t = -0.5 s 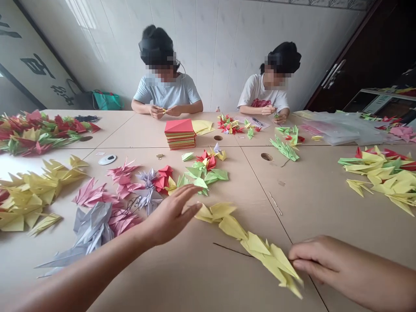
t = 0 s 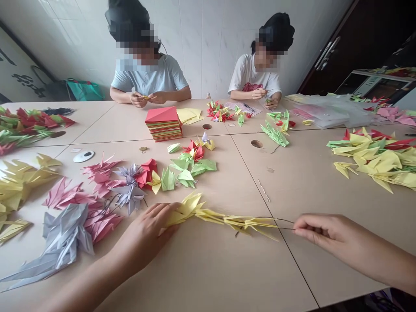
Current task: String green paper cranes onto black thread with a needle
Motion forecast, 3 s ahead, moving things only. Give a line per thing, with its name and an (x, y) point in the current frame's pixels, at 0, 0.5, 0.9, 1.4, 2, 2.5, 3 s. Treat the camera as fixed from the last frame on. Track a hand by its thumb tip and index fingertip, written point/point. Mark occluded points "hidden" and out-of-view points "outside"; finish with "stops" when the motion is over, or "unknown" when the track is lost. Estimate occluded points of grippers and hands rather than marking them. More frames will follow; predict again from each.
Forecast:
string of yellow paper cranes: (218, 218) (197, 209) (196, 211) (195, 213) (197, 213) (199, 215) (206, 213)
left hand: (175, 224)/(182, 209) (164, 227)/(164, 208) (163, 229)/(164, 209) (161, 228)/(165, 209) (161, 229)/(166, 210) (161, 229)/(157, 194) (160, 229)/(156, 194)

